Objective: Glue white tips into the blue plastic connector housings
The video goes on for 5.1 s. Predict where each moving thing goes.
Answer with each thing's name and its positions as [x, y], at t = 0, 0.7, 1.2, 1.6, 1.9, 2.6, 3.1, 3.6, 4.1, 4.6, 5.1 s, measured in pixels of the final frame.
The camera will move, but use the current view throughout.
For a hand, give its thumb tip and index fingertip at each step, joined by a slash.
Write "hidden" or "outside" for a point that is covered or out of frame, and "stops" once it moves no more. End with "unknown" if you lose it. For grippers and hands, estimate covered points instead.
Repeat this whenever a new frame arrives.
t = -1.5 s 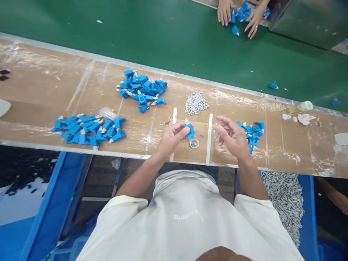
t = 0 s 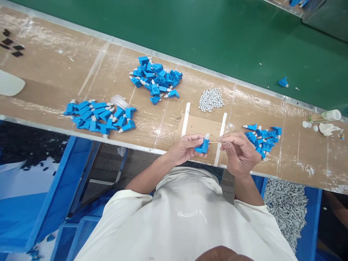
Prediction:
blue connector housing: [203, 146] [202, 146] [191, 137] [191, 136] [191, 135] [195, 137] [201, 137] [205, 140] [201, 142] [201, 138] [201, 138]
thin wooden glue stick: [216, 142] [213, 141] [213, 134] hidden hidden hidden hidden hidden hidden hidden hidden
small white tip: hidden hidden hidden hidden [224, 104] [225, 125] [220, 130] [214, 134] [209, 138] [210, 137] hidden
left hand: [206, 140]/[205, 144] [205, 140]/[205, 144] [192, 133]/[194, 134] [191, 131]/[193, 131] [191, 131]/[193, 131] [197, 131]/[199, 132] [203, 132]/[204, 134] [205, 133]/[210, 137] [203, 134]/[206, 141] [202, 132]/[205, 135] [201, 134]/[203, 133]
right hand: [224, 143]/[218, 140] [219, 143]/[213, 142] [216, 135]/[211, 132] [227, 107]/[224, 105] [225, 106]/[222, 107] [227, 125]/[226, 123] [222, 129]/[221, 127] [215, 134]/[214, 136] [209, 141]/[208, 143] [211, 134]/[213, 137] [206, 134]/[207, 137]

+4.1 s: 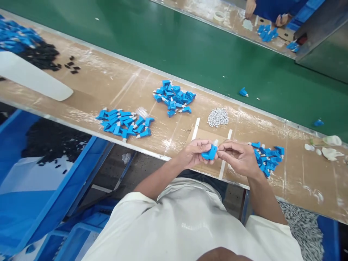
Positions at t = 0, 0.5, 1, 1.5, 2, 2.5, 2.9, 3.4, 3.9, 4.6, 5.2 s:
blue connector housing: [211, 152] [210, 149] [210, 148] [210, 148] [213, 151] [187, 123] hidden hidden hidden hidden hidden
blue connector housing: [243, 92] [243, 92] [243, 92] [243, 92] [243, 92] [243, 92] [243, 92] [211, 75] [212, 126] [202, 127] [207, 135]
blue connector housing: [318, 123] [318, 123] [318, 123] [318, 123] [318, 123] [318, 123] [318, 123] [318, 123] [318, 123] [278, 107] hidden
left hand: [214, 144]/[215, 151] [212, 143]/[214, 147] [211, 145]/[211, 145] [212, 146]/[211, 145] [217, 148]/[214, 149] [193, 119]/[189, 121] [169, 89]/[168, 93] [190, 131]/[192, 133] [206, 126]/[211, 131] [192, 130]/[194, 127] [197, 132]/[196, 127]
right hand: [217, 151]/[216, 154] [220, 145]/[221, 148] [216, 145]/[215, 148] [213, 146]/[215, 148] [217, 150]/[216, 142] [221, 143]/[218, 134] [228, 138]/[226, 136] [210, 80]/[212, 77] [205, 139]/[200, 134] [275, 113]/[274, 108] [258, 138]/[255, 135]

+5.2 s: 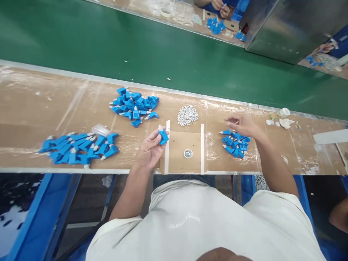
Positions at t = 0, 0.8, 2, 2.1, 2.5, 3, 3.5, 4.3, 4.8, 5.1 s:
blue connector housing: [163, 137] [159, 141] [159, 144] [159, 145] [166, 147] [163, 151] [159, 151] [157, 151] [158, 148] [154, 147]
thin wooden glue stick: hidden [196, 142] [189, 150] [189, 149] [194, 145] [189, 145] [187, 146] [190, 147] hidden hidden
left hand: [163, 135]/[161, 130] [166, 141]/[165, 136] [167, 142]/[167, 137] [169, 142]/[168, 138] [178, 144]/[179, 144] [179, 148]/[184, 149] [178, 149]/[183, 150] [175, 149]/[180, 149] [171, 148]/[174, 146] [171, 147]/[172, 144]
right hand: [225, 124]/[222, 122] [196, 143]/[196, 142] [186, 149]/[187, 152] [187, 148]/[189, 150] [198, 140]/[199, 141] [194, 144]/[192, 144] [191, 145]/[189, 145] [197, 144]/[195, 144] [193, 130]/[191, 127] [184, 124]/[183, 126]

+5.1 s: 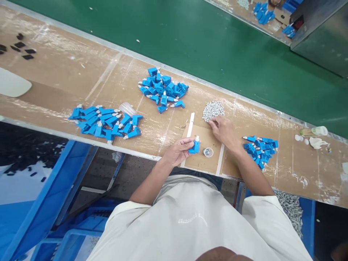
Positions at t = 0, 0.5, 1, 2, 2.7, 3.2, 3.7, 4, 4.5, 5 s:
blue connector housing: [195, 146] [195, 147] [198, 144] [206, 151] [207, 150] [206, 149] [208, 152] [209, 154] [192, 120] hidden
small white tip: hidden [210, 119] [221, 131] [216, 148] hidden hidden hidden hidden hidden hidden
left hand: [195, 145]/[196, 141] [196, 144]/[197, 141] [198, 142]/[199, 139] [207, 148]/[208, 145] [207, 147]/[210, 143] [207, 146]/[210, 141] [210, 150]/[212, 148] [212, 152]/[212, 151] [195, 119]/[193, 117] unknown
right hand: [210, 122]/[207, 124] [210, 122]/[211, 124] [223, 132]/[222, 129] [220, 150]/[217, 145] [212, 149]/[213, 147] [209, 149]/[212, 148] [213, 152]/[212, 143] [213, 153]/[210, 142] [220, 148]/[217, 139] [261, 142]/[261, 140]

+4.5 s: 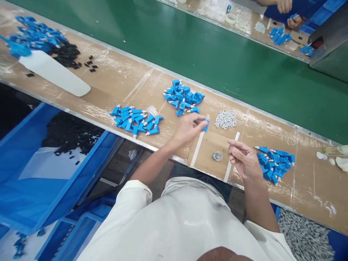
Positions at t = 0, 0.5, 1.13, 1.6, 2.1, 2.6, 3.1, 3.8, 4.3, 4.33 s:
blue connector housing: hidden hidden hidden [244, 155] [225, 145] [215, 143] [211, 142] [209, 142] [214, 150] [215, 151]
thin wooden glue stick: hidden hidden hidden hidden hidden [224, 156] [220, 154] [222, 155] [233, 153] [234, 153]
right hand: [230, 150]/[227, 143] [273, 151]/[274, 151] [260, 152]/[263, 149] [249, 162]/[237, 158] [244, 155]/[237, 154] [222, 156]/[219, 153] [218, 152]/[216, 151] [220, 154]/[219, 157] [242, 149]/[239, 152] [243, 150]/[240, 153]

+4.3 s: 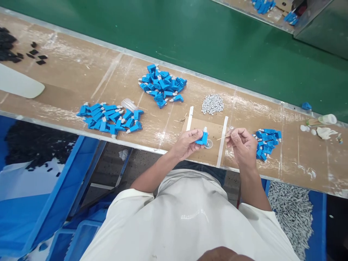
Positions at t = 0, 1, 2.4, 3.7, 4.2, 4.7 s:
blue connector housing: [203, 138] [206, 146] [195, 143] [202, 140] [200, 139] [194, 139]
thin wooden glue stick: [223, 137] [217, 144] hidden hidden hidden hidden
small white tip: hidden hidden [212, 114] [217, 133] [216, 136] [221, 132]
left hand: [204, 132]/[205, 138] [208, 139]/[206, 143] [195, 136]/[195, 141] [201, 133]/[202, 137] [199, 133]/[200, 138] [193, 134]/[194, 135]
right hand: [231, 132]/[229, 136] [221, 146]/[221, 144] [214, 115]/[214, 118] [218, 134]/[218, 132] [216, 135]/[217, 134] [223, 132]/[222, 134]

